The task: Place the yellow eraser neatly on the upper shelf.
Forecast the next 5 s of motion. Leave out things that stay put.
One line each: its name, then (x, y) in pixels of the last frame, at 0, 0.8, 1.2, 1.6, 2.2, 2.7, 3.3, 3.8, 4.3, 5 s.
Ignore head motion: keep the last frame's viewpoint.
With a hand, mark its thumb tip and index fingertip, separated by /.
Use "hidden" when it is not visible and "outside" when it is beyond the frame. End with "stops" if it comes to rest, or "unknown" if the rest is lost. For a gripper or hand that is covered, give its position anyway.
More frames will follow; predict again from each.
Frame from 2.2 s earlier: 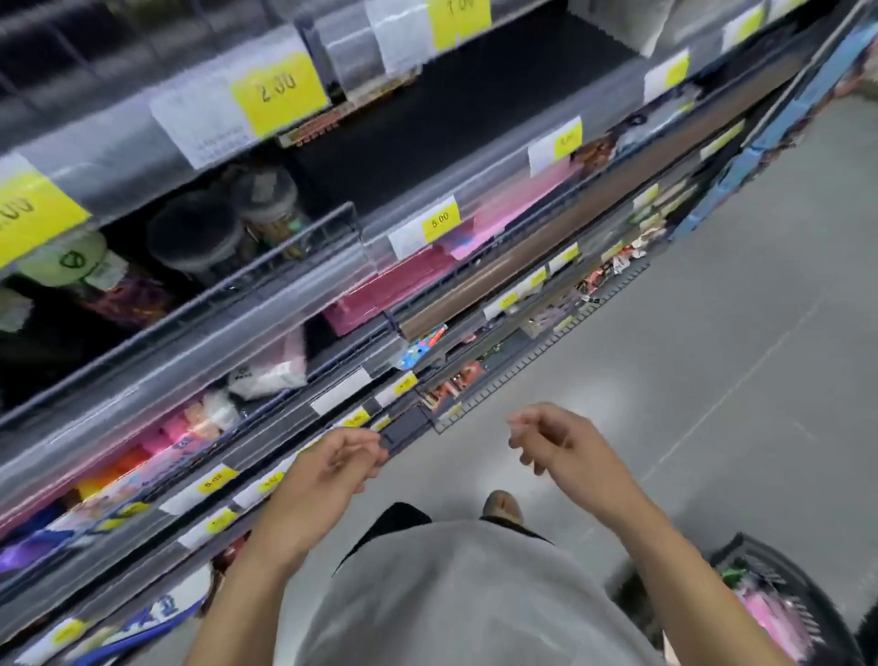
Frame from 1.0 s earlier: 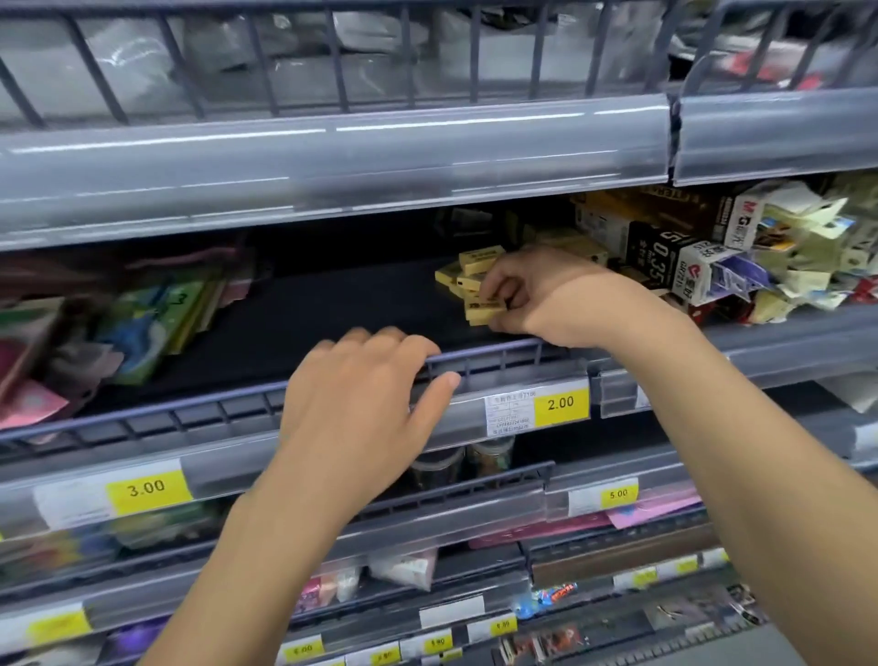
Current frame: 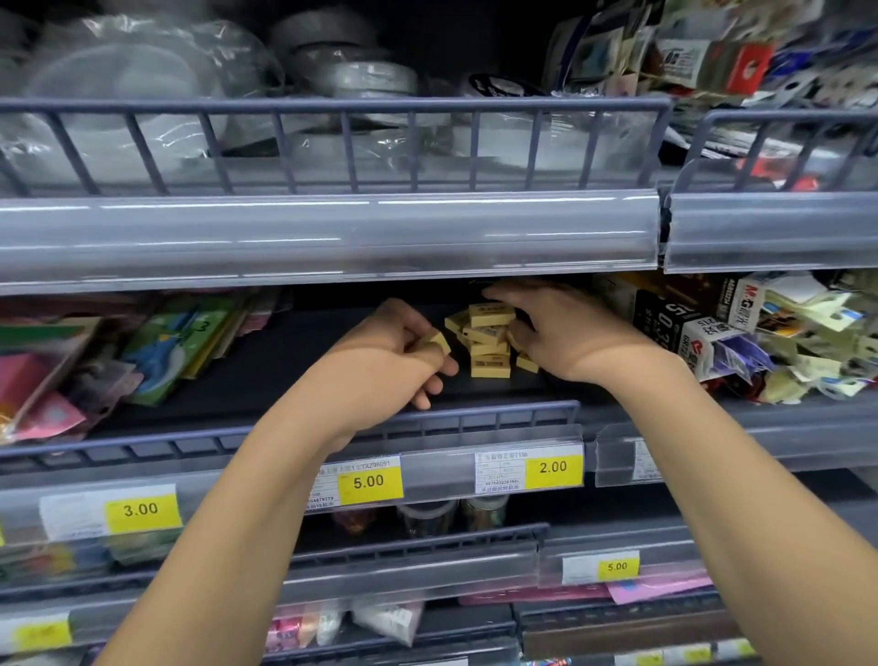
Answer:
yellow 2B eraser: (527, 364) (527, 364) (527, 364) (527, 364) (527, 364) (527, 364) (527, 364) (527, 364) (543, 340) (466, 549)
yellow 2B eraser: hidden hidden hidden hidden (513, 330) (512, 332) (429, 337) (424, 343) (424, 343) (339, 551)
yellow 2B eraser: hidden hidden (480, 332) (454, 310) (407, 331) (413, 334) (409, 342) (402, 339) (402, 340) (314, 546)
yellow 2B eraser: (491, 314) (424, 321) (411, 331) (401, 330) hidden hidden hidden hidden hidden hidden
yellow 2B eraser: (436, 343) (445, 354) (438, 359) (432, 363) (423, 370) hidden hidden hidden hidden hidden
left hand: (427, 342)/(434, 338) (450, 319)/(449, 309) (423, 343)/(443, 332) (469, 315)/(436, 317) (435, 351)/(439, 332) (458, 343)/(448, 331) (482, 366)/(449, 325) (451, 363)/(447, 340) (454, 362)/(446, 339) (384, 578)/(363, 560)
right hand: (508, 320)/(477, 285) (426, 377)/(432, 315) (487, 340)/(473, 308) (463, 336)/(456, 299) (489, 340)/(484, 289) (513, 335)/(504, 316) (421, 347)/(435, 326) (536, 316)/(520, 312) (524, 363)/(518, 336) (469, 567)/(460, 536)

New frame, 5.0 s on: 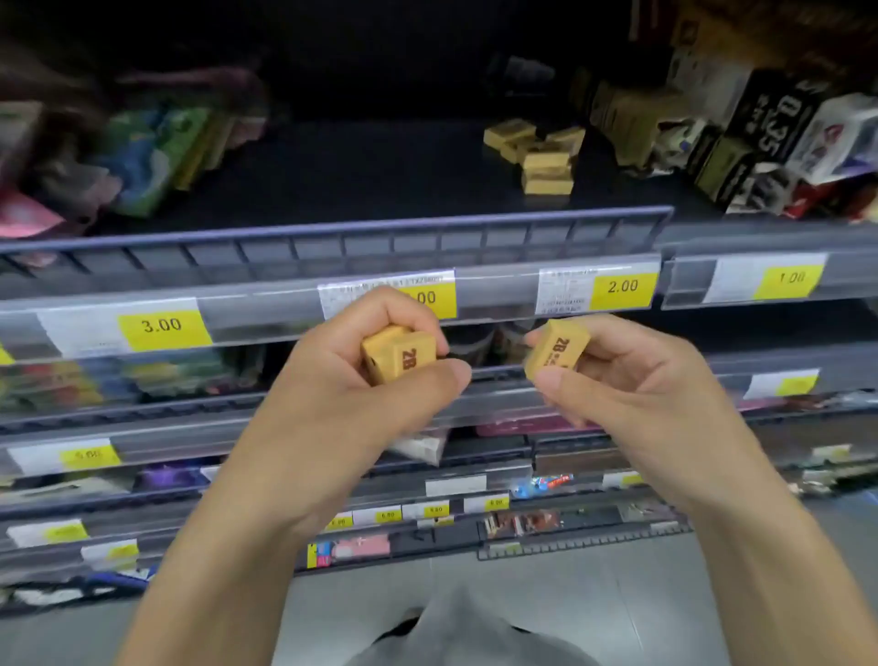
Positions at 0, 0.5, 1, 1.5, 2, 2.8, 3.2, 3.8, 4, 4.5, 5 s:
yellow 2B eraser: (557, 350) (498, 579) (412, 659) outside outside outside outside outside outside outside hidden
yellow 2B eraser: (409, 356) (361, 616) outside outside outside outside outside outside outside outside outside
yellow 2B eraser: (380, 350) (343, 622) outside outside outside outside outside hidden outside outside outside
left hand: (465, 379)/(434, 366) (391, 622)/(376, 624) outside outside outside outside outside unknown
right hand: (540, 380)/(531, 350) (493, 606)/(496, 607) outside outside outside outside outside outside outside outside outside

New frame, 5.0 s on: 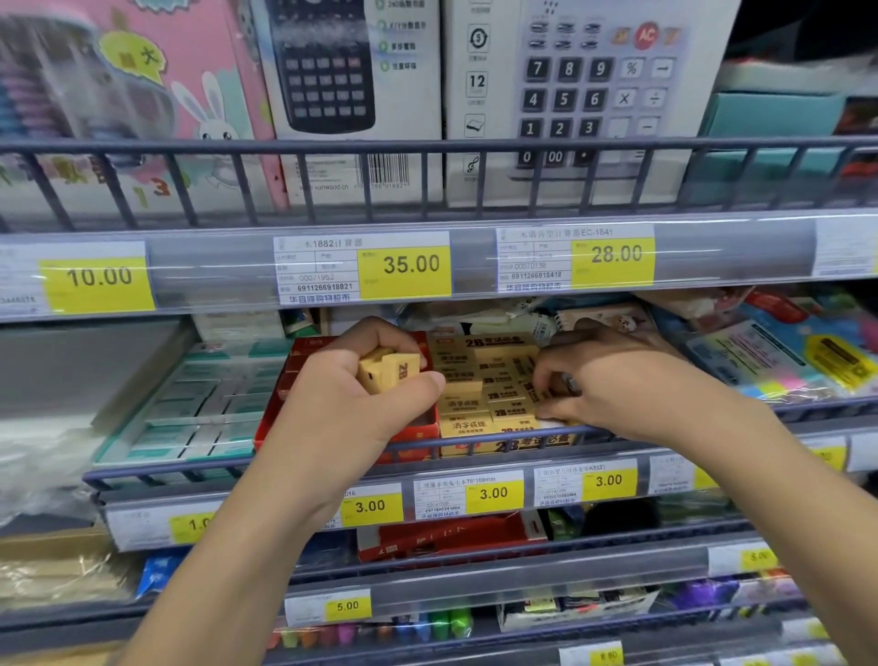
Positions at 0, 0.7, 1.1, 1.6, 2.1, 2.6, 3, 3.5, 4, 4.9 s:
yellow 2B eraser: (398, 369) (433, 375) (441, 361) (472, 364) (508, 347) (505, 359) hidden hidden hidden hidden
yellow 2B eraser: (372, 371) (406, 375) (411, 370) (402, 366) (373, 356) (380, 357) (398, 367) (432, 354) (450, 380) (452, 383)
yellow 2B eraser: hidden hidden hidden (416, 408) (393, 394) (402, 395) hidden hidden hidden hidden
left hand: (442, 376)/(426, 369) (485, 387)/(461, 375) (489, 367)/(475, 374) (457, 361)/(467, 372) (427, 327)/(412, 353) (437, 338)/(420, 361) (454, 354)/(451, 372) (437, 363)/(428, 400) (427, 373)/(434, 392) (439, 370)/(439, 360)
right hand: (530, 407)/(537, 386) (502, 367)/(480, 329) (447, 404)/(426, 341) (457, 397)/(460, 345) (509, 352)/(492, 334) (493, 356)/(480, 344) (408, 422)/(402, 357) (429, 389)/(430, 339) (441, 398)/(448, 378) (458, 394)/(445, 347)

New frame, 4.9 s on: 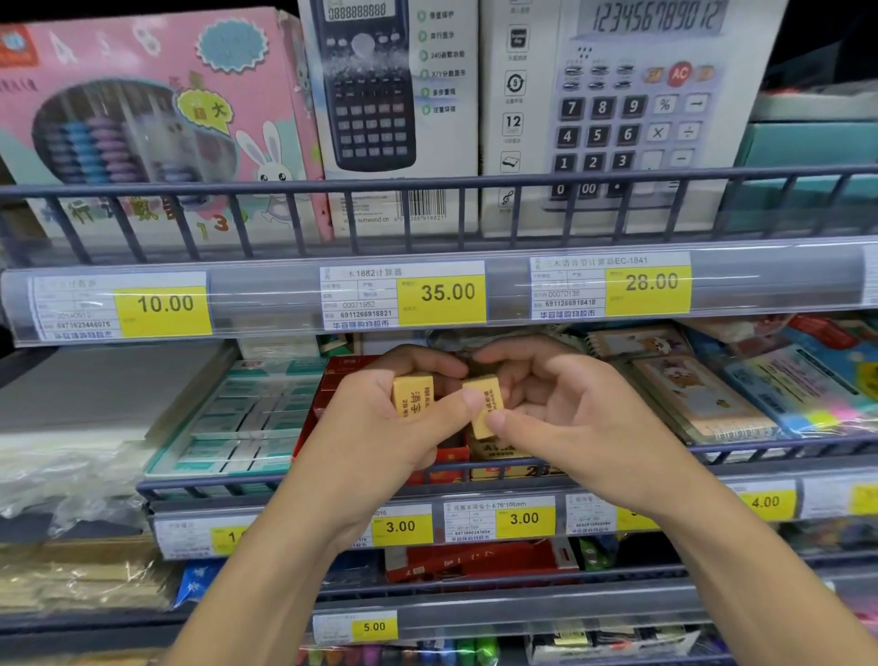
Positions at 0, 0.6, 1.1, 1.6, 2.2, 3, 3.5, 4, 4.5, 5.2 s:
yellow 2B eraser: (484, 406) (503, 397) (533, 390) (535, 398) hidden hidden hidden hidden hidden hidden
yellow 2B eraser: (413, 395) (427, 394) (415, 372) (444, 386) (464, 390) (501, 376) (492, 417) (489, 419) hidden hidden
yellow 2B eraser: hidden hidden (429, 407) (418, 402) (403, 396) (396, 397) (389, 390) (415, 400) (455, 412) (510, 390)
left hand: (472, 394)/(471, 384) (477, 390)/(480, 388) (425, 390)/(439, 400) (444, 366)/(460, 383) (452, 371)/(460, 377) (429, 377)/(448, 379) (403, 392)/(421, 379) (433, 387)/(435, 372) (465, 399)/(447, 382) (447, 400)/(451, 400)
right hand: (490, 417)/(477, 371) (510, 408)/(495, 373) (534, 394)/(527, 373) (523, 400)/(518, 383) (495, 393)/(481, 379) (508, 399)/(500, 361) (494, 419)/(478, 395) (495, 426)/(479, 407) (459, 445)/(451, 378) (526, 404)/(514, 375)

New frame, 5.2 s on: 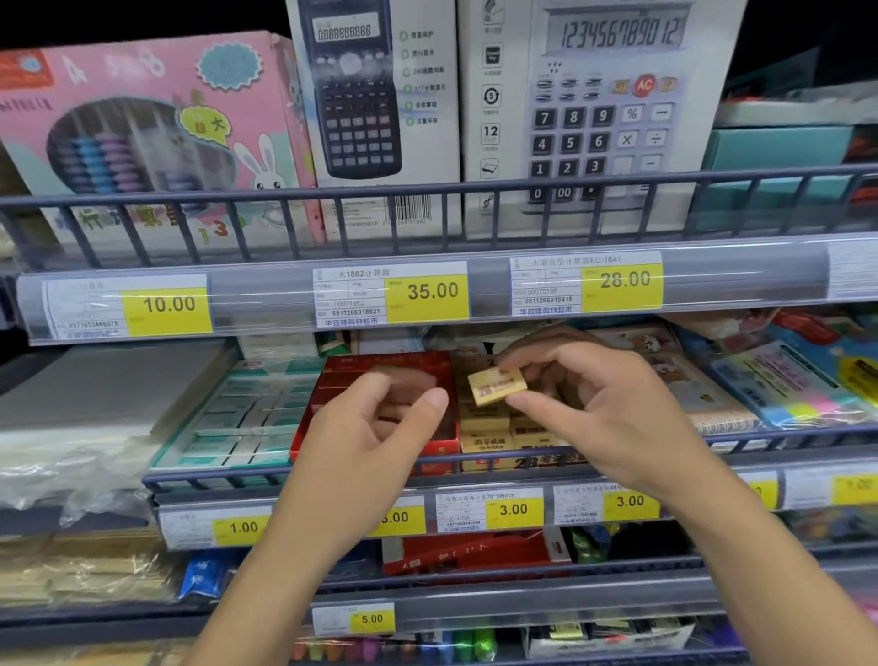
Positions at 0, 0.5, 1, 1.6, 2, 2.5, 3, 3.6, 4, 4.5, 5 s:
yellow 2B eraser: (497, 384) (526, 412) (529, 419) hidden hidden hidden hidden hidden hidden hidden hidden
left hand: (435, 394)/(440, 395) (462, 452)/(451, 442) (457, 450)/(454, 439) outside/(362, 651) outside outside outside outside outside outside outside
right hand: (512, 398)/(500, 370) (530, 407)/(532, 401) (511, 409)/(518, 395) outside outside outside outside outside outside outside outside

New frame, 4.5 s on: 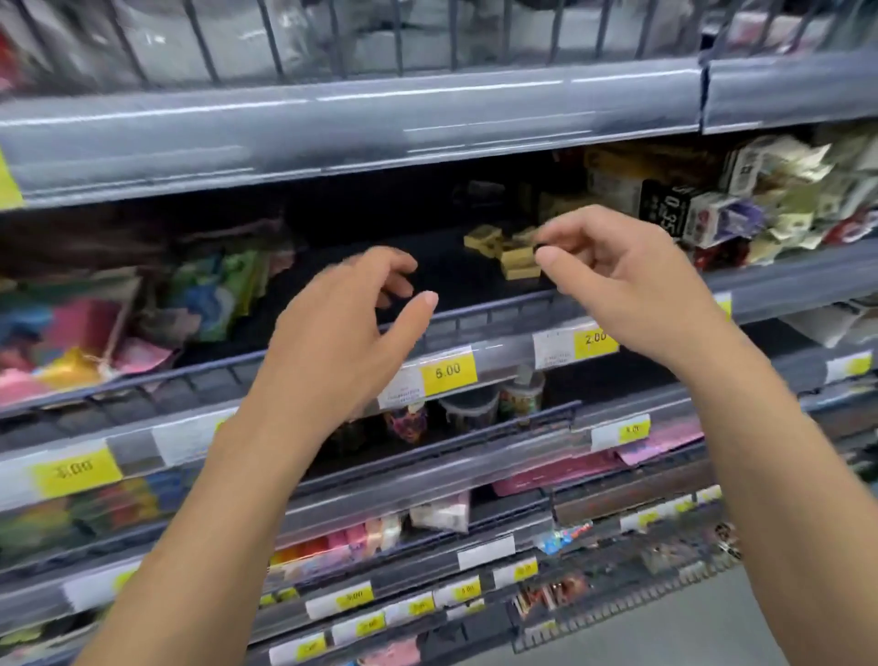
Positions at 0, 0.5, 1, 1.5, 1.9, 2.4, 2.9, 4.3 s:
yellow 2B eraser: (519, 258) (511, 251) (469, 249) (441, 256) hidden hidden hidden hidden
yellow 2B eraser: (523, 272) (523, 272) (520, 269) (517, 265) (507, 268) (445, 265) (428, 280) (424, 287)
yellow 2B eraser: hidden hidden hidden hidden hidden hidden (511, 252) (415, 253)
left hand: (430, 291)/(417, 270) (427, 300)/(425, 311) (490, 240)/(467, 237) (438, 261)/(446, 255) (448, 232)/(450, 261) (448, 217)/(455, 257) (430, 267)/(449, 257) (439, 266)/(448, 262)
right hand: (543, 254)/(533, 246) (516, 252)/(499, 241) (486, 264)/(463, 239) (524, 275)/(510, 259) (515, 273)/(504, 259) (456, 270)/(452, 235) (516, 256)/(501, 237) (527, 239)/(505, 203)

